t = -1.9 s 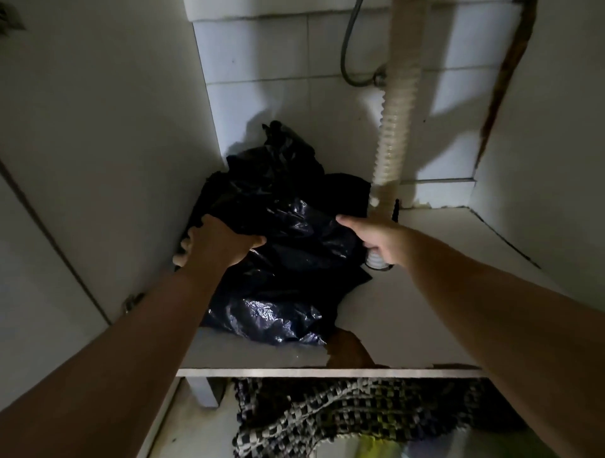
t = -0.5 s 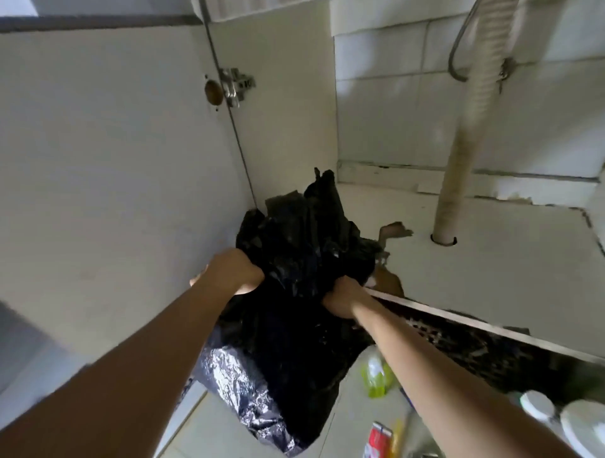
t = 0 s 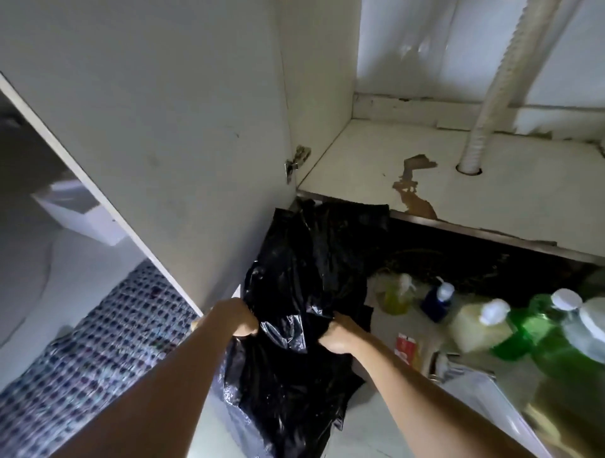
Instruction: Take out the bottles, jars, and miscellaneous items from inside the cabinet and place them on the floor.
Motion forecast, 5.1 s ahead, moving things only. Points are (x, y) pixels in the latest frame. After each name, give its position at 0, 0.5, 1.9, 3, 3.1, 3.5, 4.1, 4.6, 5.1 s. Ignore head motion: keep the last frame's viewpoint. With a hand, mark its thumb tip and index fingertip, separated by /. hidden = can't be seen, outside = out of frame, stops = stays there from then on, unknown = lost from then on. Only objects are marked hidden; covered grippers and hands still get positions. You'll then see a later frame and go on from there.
black plastic bag: (298, 335) (275, 366) stops
clear plastic container: (492, 414) (492, 414) (492, 414) outside outside outside outside stops
chrome bidet sprayer head: (454, 366) (454, 366) (454, 366) (485, 390) (494, 392) (486, 436) outside stops
toothpaste tube and yellow toothbrush: (406, 350) (406, 350) (406, 350) (406, 350) (406, 350) (406, 350) (406, 350) (396, 376) (390, 364)
left hand: (256, 332)/(243, 321) (274, 328)/(250, 312) (465, 433)/(442, 416) (424, 443)/(424, 445) (424, 444)/(430, 451) (427, 449)/(418, 428) (434, 455)/(423, 416) (433, 455)/(423, 396) (436, 457)/(422, 399)
right hand: (321, 335)/(323, 326) (315, 355)/(320, 335) (544, 396)/(532, 400) (503, 417)/(511, 420) (512, 421)/(518, 424) outside (493, 432)/(489, 430) (404, 359)/(393, 352) (416, 368)/(414, 360)

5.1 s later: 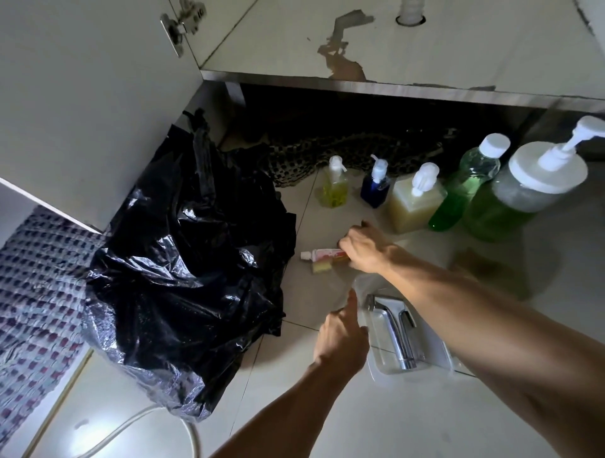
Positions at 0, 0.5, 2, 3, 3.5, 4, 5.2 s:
clear plastic container: (402, 332) (402, 332) (399, 333) (401, 312) hidden hidden hidden
chrome bidet sprayer head: (395, 326) (395, 326) (395, 326) (399, 312) hidden hidden hidden
toothpaste tube and yellow toothbrush: (329, 257) (378, 239) (376, 344) (372, 329) hidden hidden hidden
left hand: (362, 326)/(351, 278) (366, 323)/(354, 278) (361, 328)/(351, 282) (356, 321)/(359, 327) unknown
right hand: (352, 254)/(350, 247) (388, 259)/(406, 259) (404, 319)/(384, 310) (442, 313)/(443, 324) unknown

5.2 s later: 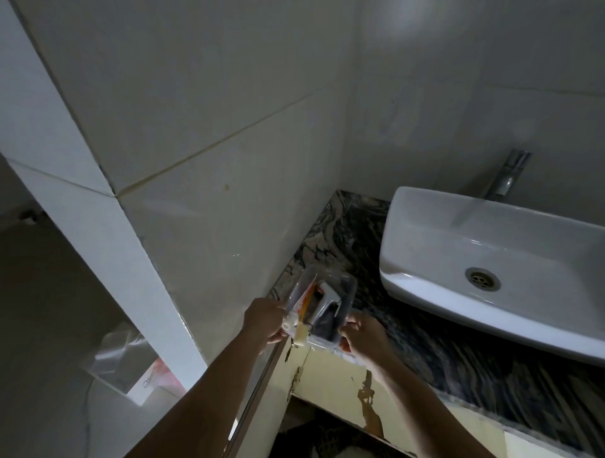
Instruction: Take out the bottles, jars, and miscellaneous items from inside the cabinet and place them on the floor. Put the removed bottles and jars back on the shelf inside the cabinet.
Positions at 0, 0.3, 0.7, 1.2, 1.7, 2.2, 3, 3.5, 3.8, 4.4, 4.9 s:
clear plastic container: (321, 308) (308, 293) (302, 292) (302, 292) (302, 292) hidden hidden hidden hidden hidden hidden
chrome bidet sprayer head: (324, 302) (313, 288) (307, 289) (307, 289) (307, 289) hidden hidden hidden hidden hidden hidden
toothpaste tube and yellow toothbrush: (302, 304) (293, 290) (287, 288) (287, 288) (287, 288) hidden hidden hidden hidden hidden hidden
left hand: (286, 316)/(287, 308) (277, 296)/(271, 299) (281, 309)/(263, 312) outside outside outside outside outside outside outside outside/(475, 428)
right hand: (342, 326)/(335, 325) (330, 312)/(321, 309) (346, 330)/(342, 326) outside outside outside outside outside outside outside (485, 438)/(514, 429)

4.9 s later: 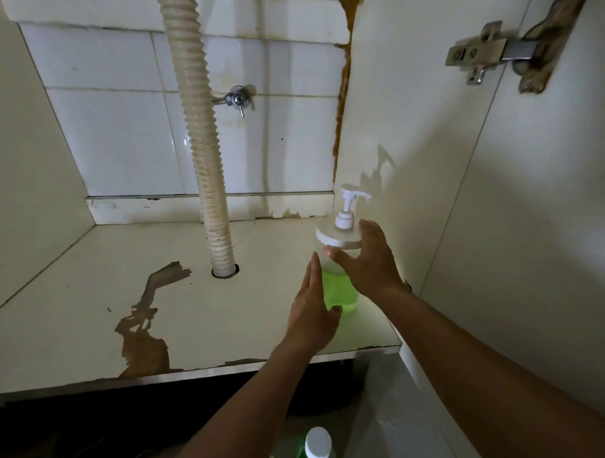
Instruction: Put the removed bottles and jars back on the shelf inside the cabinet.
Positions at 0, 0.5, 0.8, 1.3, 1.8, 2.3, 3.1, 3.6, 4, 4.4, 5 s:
large pump jar of light green soap: (339, 264) (341, 239) stops
green dish soap bottle with white cap: (317, 446) (317, 446) (317, 446) (317, 446) (317, 446) outside (342, 442) (327, 299) (312, 280) (309, 276) (301, 236)
square cream soap dispenser: outside outside outside outside outside outside outside (253, 336) (254, 307) (255, 296) (261, 262)
left hand: (340, 305)/(312, 249) (334, 269)/(317, 224) (326, 272)/(320, 225) (294, 312)/(293, 279) outside/(275, 450) outside/(250, 449) outside/(257, 447) (259, 336)/(240, 278) (264, 308)/(245, 261) (263, 317)/(239, 275) (266, 279)/(245, 245)
right hand: (326, 248)/(358, 220) (330, 219)/(350, 201) (333, 216)/(356, 201) (343, 278)/(348, 256) outside/(332, 417) outside/(309, 432) (324, 434)/(335, 401) (299, 240)/(343, 230) (279, 238)/(320, 225) (286, 243)/(316, 227) (279, 210)/(306, 205)

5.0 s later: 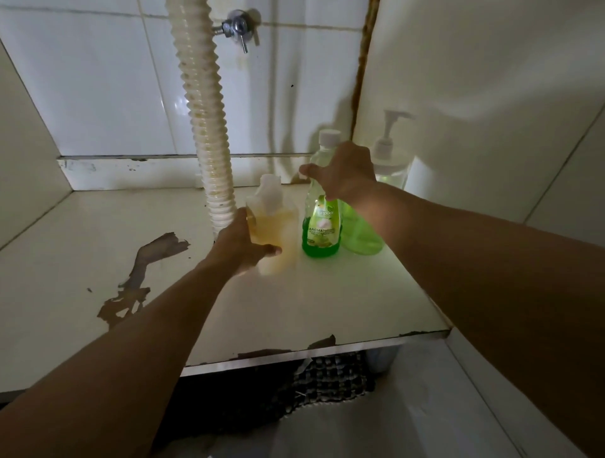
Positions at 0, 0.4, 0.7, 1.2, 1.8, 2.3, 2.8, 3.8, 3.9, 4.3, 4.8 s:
small blue pump bottle: outside outside outside outside outside outside outside (224, 258) (220, 259) (227, 252) (228, 246)
small yellow pump bottle: outside outside outside outside outside outside outside (182, 269) (184, 270) (188, 253) (190, 248)
left hand: (282, 252)/(254, 211) (283, 249)/(252, 210) (279, 264)/(240, 219) (212, 450)/(207, 394) outside/(161, 448) outside outside (194, 267)/(178, 229) (194, 278)/(178, 238) (194, 258)/(176, 238) (192, 255)/(177, 228)
right hand: (298, 167)/(329, 161) (299, 161)/(332, 156) (312, 164)/(353, 152) (313, 440)/(310, 417) outside outside outside/(283, 450) (240, 252)/(243, 228) (236, 261)/(240, 244) (226, 275)/(228, 257) (224, 271)/(227, 256)

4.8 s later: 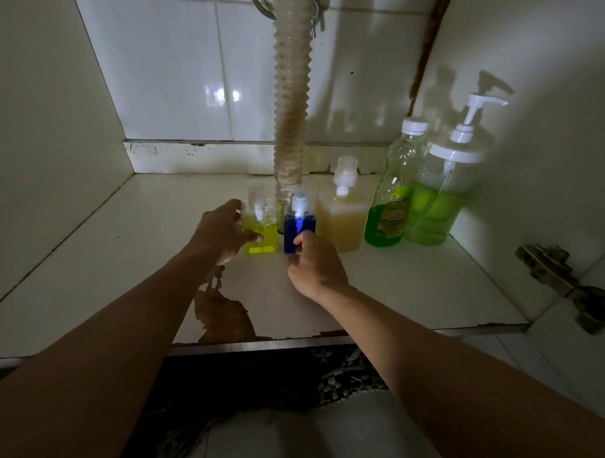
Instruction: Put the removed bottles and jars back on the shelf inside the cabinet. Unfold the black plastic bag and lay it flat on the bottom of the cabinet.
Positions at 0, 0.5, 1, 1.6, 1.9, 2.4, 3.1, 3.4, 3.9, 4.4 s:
worn yellow-brown sponge: outside outside outside outside outside (441, 291) (448, 287) stops
left hand: (264, 236)/(247, 210) (265, 242)/(232, 211) (371, 365)/(352, 307) (366, 385)/(346, 318) (361, 386)/(345, 317) (369, 391)/(348, 317) (352, 419)/(328, 342) outside outside unknown
right hand: (295, 253)/(294, 239) (302, 257)/(307, 247) outside/(478, 457) outside outside (428, 295)/(434, 258) (412, 315)/(398, 283) outside outside unknown

